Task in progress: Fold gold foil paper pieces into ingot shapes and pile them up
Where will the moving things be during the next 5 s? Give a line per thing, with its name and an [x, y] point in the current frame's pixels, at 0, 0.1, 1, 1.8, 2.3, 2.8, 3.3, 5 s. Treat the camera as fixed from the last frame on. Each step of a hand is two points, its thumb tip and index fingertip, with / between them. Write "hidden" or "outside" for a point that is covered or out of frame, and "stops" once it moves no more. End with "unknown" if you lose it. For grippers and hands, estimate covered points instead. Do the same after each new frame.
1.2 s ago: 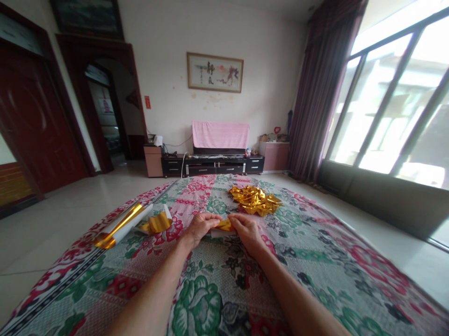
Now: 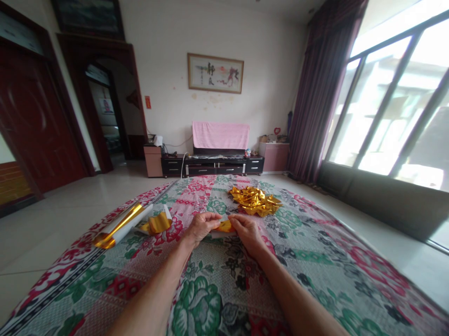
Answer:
left hand: [221, 223]/[222, 218] [222, 223]/[223, 218] [217, 228]/[227, 229] [222, 227]/[225, 225] [222, 226]/[223, 227] [220, 227]/[223, 224] [222, 225]/[221, 229] [226, 226]/[228, 220]

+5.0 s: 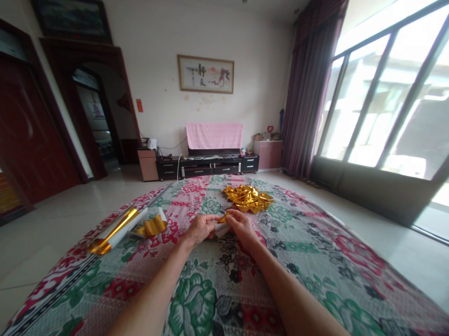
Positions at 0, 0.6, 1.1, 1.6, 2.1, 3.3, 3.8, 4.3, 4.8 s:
small gold foil paper sheet: [222, 226] [219, 231] [222, 217] [223, 217] [217, 222] [218, 221] [219, 220] [217, 221] [216, 224]
left hand: [220, 224]/[221, 219] [220, 224]/[218, 229] [217, 216]/[217, 220] [219, 215]/[218, 220] [215, 213]/[214, 217] [216, 218]/[219, 214] [218, 215]/[221, 215] [215, 217]/[215, 218] [219, 220]/[217, 223]

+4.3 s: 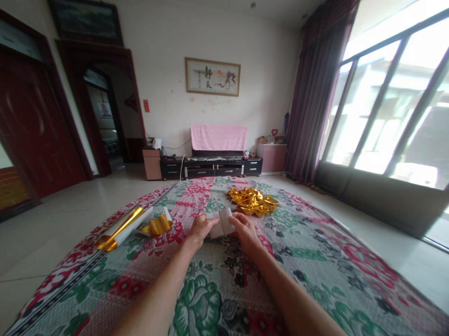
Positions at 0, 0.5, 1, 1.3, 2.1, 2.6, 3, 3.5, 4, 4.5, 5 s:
small gold foil paper sheet: [222, 223] [221, 227] [221, 225] [221, 226] [224, 236] [224, 229] [224, 228] [224, 229] [226, 232] [224, 227] [222, 230]
left hand: [220, 219]/[220, 220] [224, 222]/[222, 225] [221, 223]/[222, 223] [223, 216]/[226, 221] [227, 230]/[227, 231] [224, 231]/[228, 216] [224, 228]/[225, 213] [225, 230]/[226, 214] [225, 230]/[229, 224] [224, 230]/[230, 226] [218, 227]/[222, 222]
right hand: [231, 216]/[228, 217] [228, 223]/[230, 220] [227, 225]/[225, 223] [226, 225]/[226, 222] [227, 224]/[226, 225] [231, 221]/[230, 223] [230, 220]/[229, 221] [229, 221]/[229, 224] [233, 221]/[232, 213] [230, 229]/[226, 229] [228, 229]/[226, 233]

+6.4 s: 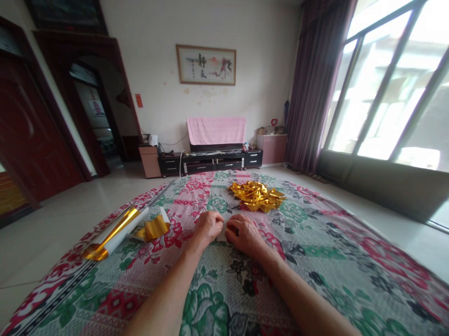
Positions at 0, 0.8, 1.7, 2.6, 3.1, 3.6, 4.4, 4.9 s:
left hand: [220, 222]/[223, 221] [222, 223]/[225, 226] [223, 223]/[228, 225] [223, 224]/[228, 228] [222, 224]/[227, 229] [221, 225]/[227, 230] [219, 224]/[225, 227] [216, 226]/[223, 228]
right hand: [229, 231]/[230, 233] [230, 232]/[228, 231] [229, 232]/[226, 229] [229, 231]/[227, 229] [229, 230]/[226, 229] stops

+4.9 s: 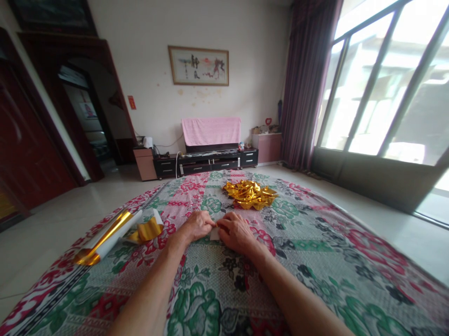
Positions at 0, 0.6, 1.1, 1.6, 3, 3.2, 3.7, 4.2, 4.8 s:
left hand: [209, 225]/[217, 227] [210, 223]/[214, 222] [214, 222]/[213, 217] [212, 223]/[213, 216] [209, 228]/[218, 226] [210, 228]/[221, 228] [212, 227]/[221, 229] [206, 230]/[219, 230] [214, 230]/[218, 232]
right hand: [222, 229]/[217, 226] [222, 230]/[217, 227] [221, 229]/[216, 226] [221, 230]/[217, 226] [224, 234]/[223, 235] stops

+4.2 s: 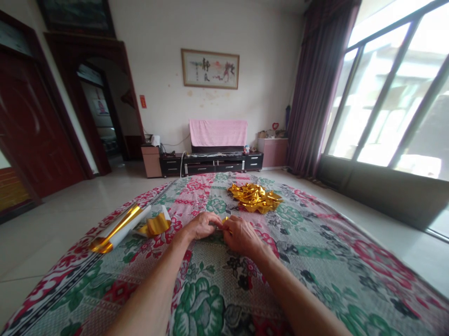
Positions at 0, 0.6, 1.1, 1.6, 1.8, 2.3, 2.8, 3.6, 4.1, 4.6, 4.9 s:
left hand: [212, 229]/[224, 230] [219, 230]/[223, 232] [222, 228]/[225, 229] [223, 228]/[225, 229] [223, 229]/[225, 229] [224, 228]/[225, 229] [223, 229]/[223, 227] [224, 229]/[224, 228] [223, 228]/[224, 227] [214, 224]/[222, 225] [222, 226]/[223, 225]

